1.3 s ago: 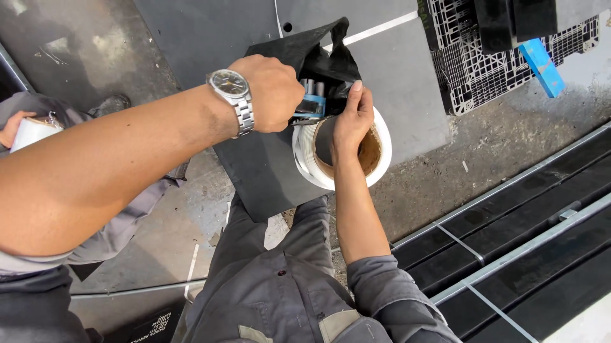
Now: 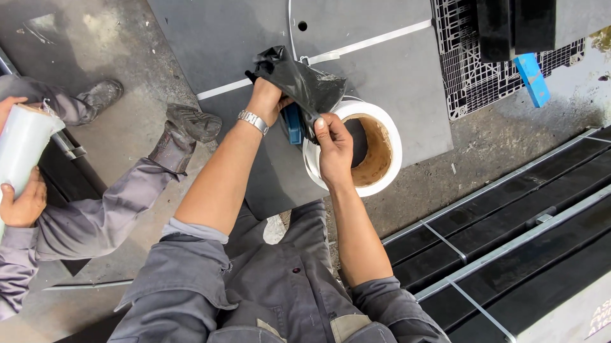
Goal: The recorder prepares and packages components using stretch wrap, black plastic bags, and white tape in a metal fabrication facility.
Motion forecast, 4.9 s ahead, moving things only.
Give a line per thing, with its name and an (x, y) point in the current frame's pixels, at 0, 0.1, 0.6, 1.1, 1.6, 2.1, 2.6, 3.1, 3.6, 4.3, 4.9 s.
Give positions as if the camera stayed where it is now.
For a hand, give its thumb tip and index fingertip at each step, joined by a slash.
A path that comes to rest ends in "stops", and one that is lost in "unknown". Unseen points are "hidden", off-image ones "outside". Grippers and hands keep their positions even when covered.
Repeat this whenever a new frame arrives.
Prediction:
black plastic bag: (304, 84) (301, 79) (304, 82) (303, 85) (293, 90) (280, 145) (314, 229) (348, 234) (391, 263) (411, 308) (392, 334)
blue strapping tensioner tool: (292, 119) (290, 116) (289, 105) (289, 105) hidden hidden hidden hidden hidden hidden hidden
left hand: (290, 72)/(294, 77) (290, 74)/(295, 82) (265, 91)/(262, 95) (274, 94)/(264, 94) (289, 120)/(279, 128) (270, 116)/(267, 110) (294, 50)/(289, 41) (412, 145)/(413, 145) (369, 217)/(367, 213) (360, 206)/(363, 204) (358, 199)/(359, 184)
right hand: (319, 121)/(311, 123) (329, 105)/(321, 109) (342, 86)/(342, 87) (334, 91)/(333, 94) (336, 98)/(328, 102) (279, 192)/(293, 189) (308, 274)/(322, 277) (339, 274)/(344, 281) (379, 295)/(378, 298) (399, 329)/(396, 329) outside

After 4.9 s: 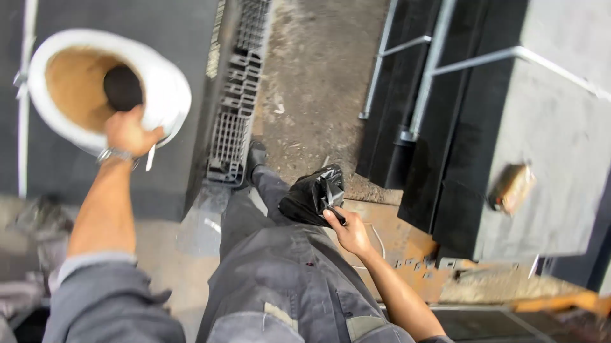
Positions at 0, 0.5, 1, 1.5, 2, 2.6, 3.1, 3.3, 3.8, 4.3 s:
black plastic bag: (313, 195) (474, 231) outside outside outside hidden hidden hidden hidden hidden
roll of white strapping tape: (107, 92) (231, 130) (542, 51) outside outside hidden hidden hidden hidden hidden
left hand: (162, 128)/(149, 117) (225, 128)/(215, 130) (581, 83)/(564, 56) (601, 136)/outside outside (385, 260)/(386, 261) (331, 247)/(332, 242) (336, 246)/(332, 242) (322, 319)/(321, 313) outside
right hand: (327, 215)/(334, 223) (526, 250)/(505, 250) outside (595, 250)/(590, 260) (482, 215)/(481, 222) (318, 236)/(309, 233) (244, 284)/(227, 283) (218, 342)/outside outside outside

